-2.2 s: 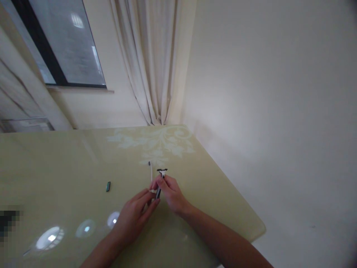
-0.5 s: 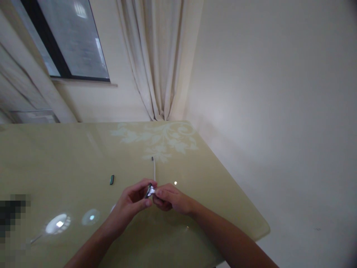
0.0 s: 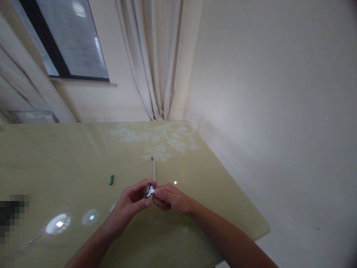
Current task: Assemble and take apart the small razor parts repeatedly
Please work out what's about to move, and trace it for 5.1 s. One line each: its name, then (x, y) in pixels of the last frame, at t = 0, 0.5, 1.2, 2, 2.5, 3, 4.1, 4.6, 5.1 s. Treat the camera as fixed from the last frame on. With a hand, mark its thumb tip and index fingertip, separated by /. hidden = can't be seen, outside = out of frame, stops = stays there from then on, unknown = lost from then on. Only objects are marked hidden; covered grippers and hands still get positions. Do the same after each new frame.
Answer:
silver and black razor handle: (156, 194) (155, 194) (199, 156) (192, 158) (158, 177) (145, 177) (161, 190) (158, 198) (158, 201)
green and black razor cartridge: (147, 191) (147, 192) (182, 166) (184, 164) stops
green and black razor cartridge: (112, 179) (112, 179) (112, 179) (112, 179) (112, 179) (113, 176) (143, 187) (146, 190) (146, 190)
left hand: (152, 200)/(155, 185) (150, 202)/(154, 184) (183, 171)/(182, 162) (176, 169)/(175, 160) (113, 183)/(111, 172) (116, 179)/(114, 173) (140, 186)/(148, 193) (146, 191)/(151, 191) (146, 194)/(152, 190)
right hand: (156, 191)/(164, 204) (155, 191)/(166, 203) (201, 150)/(197, 160) (192, 151)/(190, 161) (151, 182)/(158, 181) (139, 181)/(146, 181) (147, 195)/(146, 189) stops

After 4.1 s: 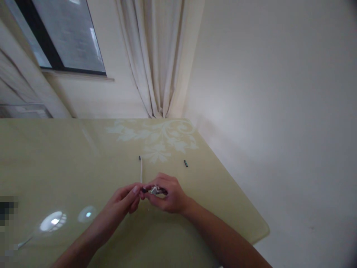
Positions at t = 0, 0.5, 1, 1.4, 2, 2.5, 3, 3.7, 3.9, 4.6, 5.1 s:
silver and black razor handle: (161, 191) (157, 200) (158, 203) (157, 187) (153, 188) (154, 190) (153, 189) (154, 188) (155, 188) (184, 156) (196, 159)
green and black razor cartridge: (142, 190) (145, 193) (146, 193) (139, 184) (138, 186) (139, 188) (139, 189) (139, 188) (140, 188) (172, 149) (191, 153)
left hand: (139, 187)/(146, 194) (145, 193)/(150, 192) (145, 196)/(151, 192) (141, 190)/(144, 179) (140, 192)/(143, 178) (142, 195)/(143, 179) (143, 196)/(144, 179) (143, 196)/(144, 180) (143, 195)/(145, 180) (143, 186)/(142, 171) (148, 187)/(136, 196)
right hand: (146, 198)/(144, 190) (147, 199)/(143, 193) (148, 197)/(144, 192) (150, 192)/(151, 183) (148, 190)/(145, 191) (147, 191)/(143, 191) (147, 192)/(143, 194) (147, 192)/(144, 193) (147, 191)/(144, 193) (178, 157)/(175, 158) (192, 159)/(192, 160)

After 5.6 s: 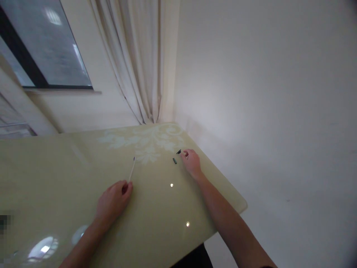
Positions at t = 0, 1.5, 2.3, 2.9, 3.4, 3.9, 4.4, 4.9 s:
green and black razor cartridge: (175, 161) (175, 161) (173, 161) (146, 178) (141, 181) (135, 178) stops
white toothbrush with dark bristles: (131, 175) (192, 156) (181, 152) (160, 167) (149, 170) stops
left hand: (130, 183)/(126, 194) (159, 187)/(158, 192) (175, 164)/(171, 157) (145, 183)/(143, 174) (143, 186)/(140, 175) (137, 182)/(135, 174) stops
right hand: (181, 153)/(182, 153) (193, 157)/(194, 159) (182, 155)/(181, 154) (153, 170)/(151, 175) (140, 176)/(142, 182) (152, 168)/(147, 173) (151, 173)/(149, 171) (151, 174)/(149, 170)

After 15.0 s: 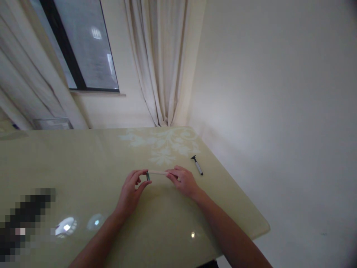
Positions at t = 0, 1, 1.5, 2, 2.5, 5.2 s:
green and black razor cartridge: (148, 176) (147, 176) (147, 176) (174, 174) (187, 166) (187, 167)
white toothbrush with dark bristles: (164, 173) (163, 174) (162, 173) (197, 152) (206, 160) (207, 164)
left hand: (149, 179)/(147, 171) (148, 178)/(146, 171) (148, 178)/(146, 171) (174, 177)/(174, 169) (188, 168)/(185, 163) (174, 184)/(172, 179)
right hand: (166, 176)/(163, 175) (164, 178)/(162, 176) (163, 178)/(161, 177) (195, 152)/(192, 152) (205, 161)/(203, 160) (159, 198)/(158, 175)

